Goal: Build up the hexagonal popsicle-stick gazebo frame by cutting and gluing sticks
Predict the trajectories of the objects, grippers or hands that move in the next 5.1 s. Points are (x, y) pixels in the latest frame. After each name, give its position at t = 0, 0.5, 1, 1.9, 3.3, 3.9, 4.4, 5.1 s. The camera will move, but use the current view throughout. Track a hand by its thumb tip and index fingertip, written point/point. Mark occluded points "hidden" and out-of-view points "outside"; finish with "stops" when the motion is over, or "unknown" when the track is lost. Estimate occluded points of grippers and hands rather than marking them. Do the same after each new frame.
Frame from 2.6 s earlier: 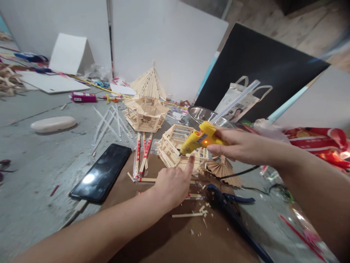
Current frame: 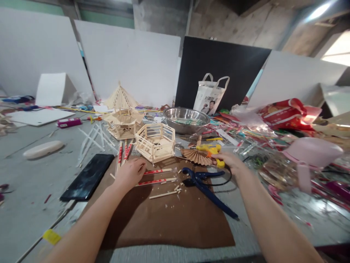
yellow hot glue gun: (211, 151) (205, 150) (201, 150) (201, 150) (201, 150) (206, 151) (208, 140) (188, 156)
thin wooden stick: (163, 194) (163, 194) (163, 194) (163, 179) (154, 175) (156, 175) (157, 176) (160, 177)
dark blue cutting pliers: (205, 186) (205, 186) (205, 186) (205, 186) (205, 179) (209, 183) stops
left hand: (145, 165)/(145, 167) (149, 168)/(148, 169) (160, 186)/(156, 185) (163, 184)/(167, 186) (158, 173)/(155, 181) (161, 174)/(159, 181) (163, 171)/(160, 175) (164, 173)/(164, 178)
right hand: (210, 155)/(213, 156) (205, 153)/(210, 156) (196, 158)/(194, 158) (177, 184)/(178, 187) (204, 181)/(198, 173) (212, 149)/(212, 151) (213, 146)/(213, 146) (190, 172)/(188, 168)

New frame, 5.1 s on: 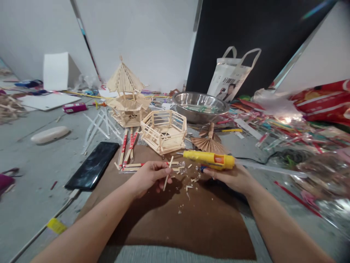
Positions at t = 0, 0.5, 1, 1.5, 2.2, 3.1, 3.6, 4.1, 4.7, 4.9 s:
yellow hot glue gun: (212, 159) (207, 162) (206, 163) (204, 164) (206, 163) (222, 144) (223, 146) stops
right hand: (205, 171)/(201, 165) (201, 172)/(199, 171) (200, 173)/(200, 173) (199, 175)/(197, 173) (200, 173)/(198, 169) (214, 149)/(215, 153) unknown

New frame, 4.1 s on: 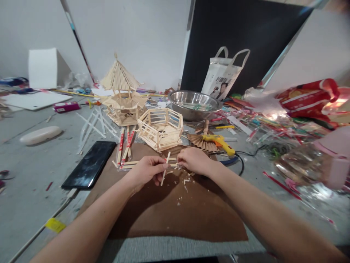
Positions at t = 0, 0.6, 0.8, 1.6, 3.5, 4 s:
yellow hot glue gun: (220, 142) (220, 142) (220, 142) (220, 142) hidden (201, 146)
thin wooden stick: (165, 169) (167, 169) (169, 169) (169, 170) (165, 162) (159, 156)
small cut wooden piece: hidden (177, 153) (174, 155) (171, 157) (164, 148) (163, 164)
left hand: (172, 164)/(168, 171) (173, 166)/(169, 169) (173, 165)/(171, 170) (173, 167)/(170, 172) (167, 158)/(164, 162) (159, 149)/(157, 153)
right hand: (180, 163)/(179, 164) (179, 154)/(179, 156) (174, 154)/(176, 156) (171, 157)/(173, 159) unknown

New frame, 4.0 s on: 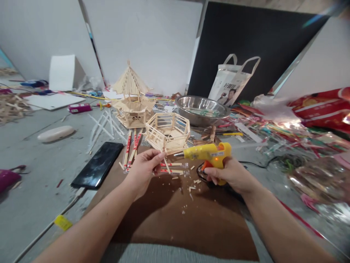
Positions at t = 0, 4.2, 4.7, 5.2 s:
yellow hot glue gun: (211, 154) (216, 150) (221, 150) (224, 150)
thin wooden stick: (166, 161) (152, 149) (110, 129) (149, 149)
left hand: (167, 154)/(163, 158) (148, 142)/(147, 144) (111, 127)/(112, 127) (151, 145)/(149, 147)
right hand: (205, 168)/(205, 167) (212, 153)/(215, 162) unknown

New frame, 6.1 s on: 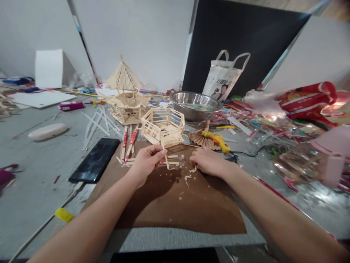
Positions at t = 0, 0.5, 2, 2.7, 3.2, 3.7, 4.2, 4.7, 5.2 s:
right hand: (197, 163)/(195, 166) (191, 162)/(192, 163) (173, 166)/(175, 167) (172, 169)/(174, 169) (171, 168)/(173, 170) (171, 168)/(173, 170) (171, 168)/(173, 170) (178, 157)/(177, 161) (169, 158)/(169, 157)

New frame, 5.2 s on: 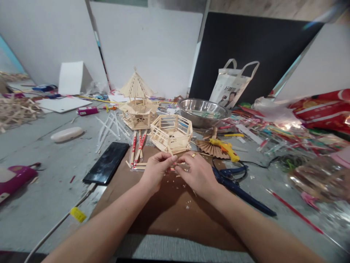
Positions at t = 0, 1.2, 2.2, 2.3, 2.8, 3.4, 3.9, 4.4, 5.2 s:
thin wooden stick: (176, 159) hidden (177, 137) stops
left hand: (177, 157)/(172, 161) (166, 145)/(163, 144) (174, 139)/(173, 137) (174, 139)/(173, 137) (172, 140)/(173, 135) (166, 139)/(172, 134) (165, 135)/(169, 133) stops
right hand: (177, 166)/(177, 165) (185, 131)/(185, 133) (185, 134)/(186, 136) (185, 134)/(185, 136) (184, 134)/(185, 137) (186, 136)/(186, 137) (186, 135)/(185, 136) (189, 166)/(192, 169) (223, 146)/(231, 154)

